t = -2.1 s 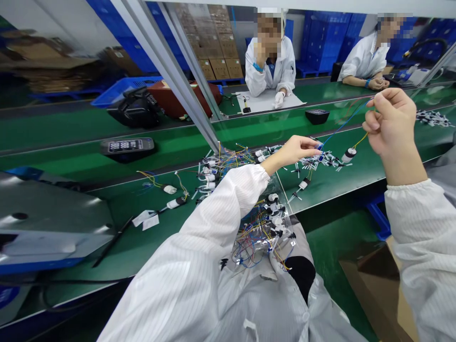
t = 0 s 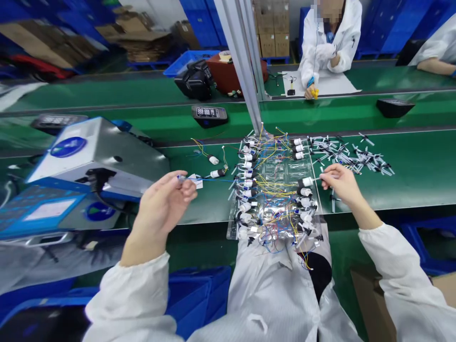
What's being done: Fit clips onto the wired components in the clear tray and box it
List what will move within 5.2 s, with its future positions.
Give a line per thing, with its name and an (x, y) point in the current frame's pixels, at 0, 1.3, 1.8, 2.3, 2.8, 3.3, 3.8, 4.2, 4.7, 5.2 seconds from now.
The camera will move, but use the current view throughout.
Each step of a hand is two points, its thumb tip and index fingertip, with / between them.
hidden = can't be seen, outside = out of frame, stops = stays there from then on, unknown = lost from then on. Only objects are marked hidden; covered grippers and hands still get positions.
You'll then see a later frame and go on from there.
white and black wired component: hidden (335, 183) (335, 183) (335, 183) (335, 183) (335, 183) (335, 183) (335, 183) (377, 138) (428, 112)
left hand: (184, 179)/(185, 176) (303, 178)/(303, 173) (303, 177)/(302, 173) (301, 178)/(304, 175) (300, 176)/(302, 172) (300, 178)/(303, 174) (298, 179)/(301, 176) (296, 182)/(298, 174) (360, 176)/(367, 133) (269, 146)/(273, 146)
right hand: (319, 176)/(325, 174) (305, 174)/(304, 174) (305, 175)/(306, 175) (304, 176)/(306, 180) (305, 173)/(308, 175) (304, 175)/(309, 179) (302, 177)/(303, 178) (334, 196)/(339, 194) (414, 120)/(401, 130) outside

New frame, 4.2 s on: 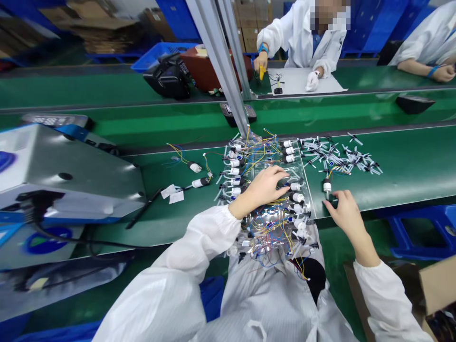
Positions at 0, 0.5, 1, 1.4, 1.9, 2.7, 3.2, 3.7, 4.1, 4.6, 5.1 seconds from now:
white and black wired component: (327, 186) (374, 146) (430, 120) (290, 159) (292, 176) (293, 165) stops
left hand: (288, 188)/(290, 178) (356, 184)/(361, 138) (256, 156)/(261, 154) (178, 156)/(178, 150) (193, 165)/(197, 160) (296, 165)/(295, 159) (295, 167)/(295, 162) stops
right hand: (328, 199)/(332, 196) (414, 127)/(399, 137) outside (307, 161)/(306, 158) (312, 175)/(310, 171) (301, 161)/(301, 159) (297, 165)/(299, 156) (296, 165)/(300, 161) (296, 165)/(301, 163) (297, 166)/(301, 165) (297, 166)/(303, 169)

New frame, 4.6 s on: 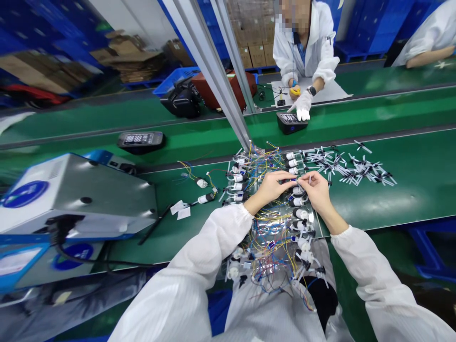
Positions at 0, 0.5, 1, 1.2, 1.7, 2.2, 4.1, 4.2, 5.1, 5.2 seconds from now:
white and black wired component: (293, 170) (293, 170) (293, 170) (293, 170) (293, 170) (293, 170) hidden (400, 160) (420, 176) (429, 178)
left hand: (297, 183)/(297, 178) (296, 184)/(297, 179) (296, 184)/(297, 179) (296, 184)/(298, 180) (298, 197)/(298, 193) (273, 184)/(268, 197) (259, 183)/(261, 178) (264, 187)/(267, 181) (280, 195)/(281, 194) (280, 193)/(275, 196)
right hand: (298, 180)/(303, 179) (299, 181)/(306, 183) (299, 181)/(306, 180) (300, 181)/(308, 183) (301, 176)/(307, 176) (309, 169)/(313, 166) unknown

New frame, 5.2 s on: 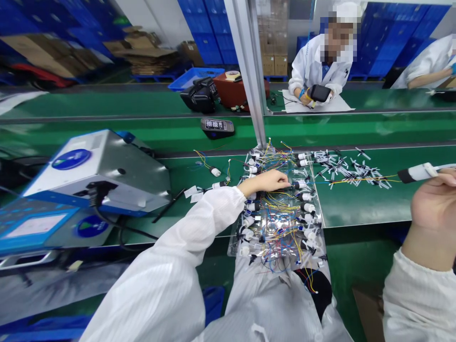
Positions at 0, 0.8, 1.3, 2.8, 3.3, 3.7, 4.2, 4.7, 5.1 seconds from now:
white and black wired component: (417, 173) (425, 180) (422, 181) (404, 186) (406, 187) (394, 151) (305, 172) (309, 173) (311, 176)
left hand: (290, 185)/(285, 188) (290, 181)/(290, 184) (296, 185)/(299, 184) (303, 184)/(300, 185) (299, 185)/(306, 179) (232, 114)/(235, 113) (211, 138)/(204, 138) (300, 164)/(298, 158) (307, 168)/(304, 164)
right hand: outside outside outside outside outside (433, 151)/(430, 163) (320, 170)/(322, 173) (316, 163)/(317, 162) (308, 168)/(310, 167)

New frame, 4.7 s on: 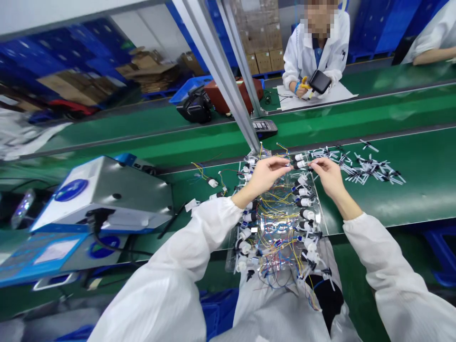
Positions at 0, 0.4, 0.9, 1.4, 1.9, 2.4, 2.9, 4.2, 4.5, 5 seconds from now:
white and black wired component: (301, 164) (301, 164) (301, 164) (301, 164) (301, 164) (301, 164) (301, 164) (302, 164) (333, 145) (368, 148)
left hand: (292, 170)/(290, 162) (302, 172)/(300, 167) (300, 172)/(299, 168) (302, 173)/(300, 170) (303, 175)/(303, 171) (302, 176)/(303, 172) (302, 176)/(303, 173) (282, 162)/(286, 163) (284, 164)/(285, 149) (310, 167)/(308, 167)
right hand: (311, 165)/(313, 164) (303, 171)/(306, 170) (302, 172)/(304, 171) (302, 171)/(306, 172) (303, 172)/(306, 173) (303, 173)/(309, 174) (303, 173)/(308, 175) (315, 159)/(318, 159) (362, 134)/(373, 136) (436, 138)/(451, 140)

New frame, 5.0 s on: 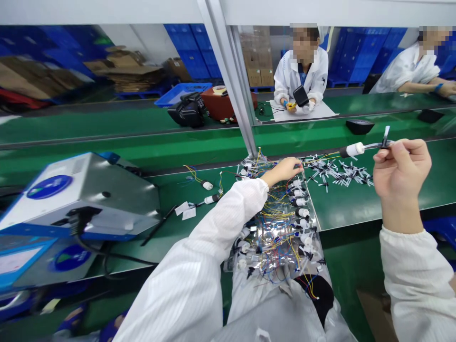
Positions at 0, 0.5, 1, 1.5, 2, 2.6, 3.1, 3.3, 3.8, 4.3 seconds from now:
white and black wired component: (353, 150) (390, 150) (362, 165) (348, 162) (370, 170) (348, 153) (298, 175) stops
left hand: (303, 170)/(302, 171) (298, 161)/(296, 167) (257, 151)/(260, 160) (305, 192)/(308, 190) (312, 191)/(308, 189) (221, 135)/(220, 135) (210, 157)/(208, 156) (217, 147)/(214, 146) (296, 161)/(295, 159) (295, 166)/(295, 164)
right hand: (393, 143)/(402, 146) (442, 141)/(449, 152) (381, 155)/(389, 156) (378, 144)/(382, 147) (420, 160)/(424, 160) (372, 150)/(381, 150) (311, 171)/(314, 171) (307, 172)/(311, 173) (298, 162)/(298, 162) (297, 165)/(297, 165)

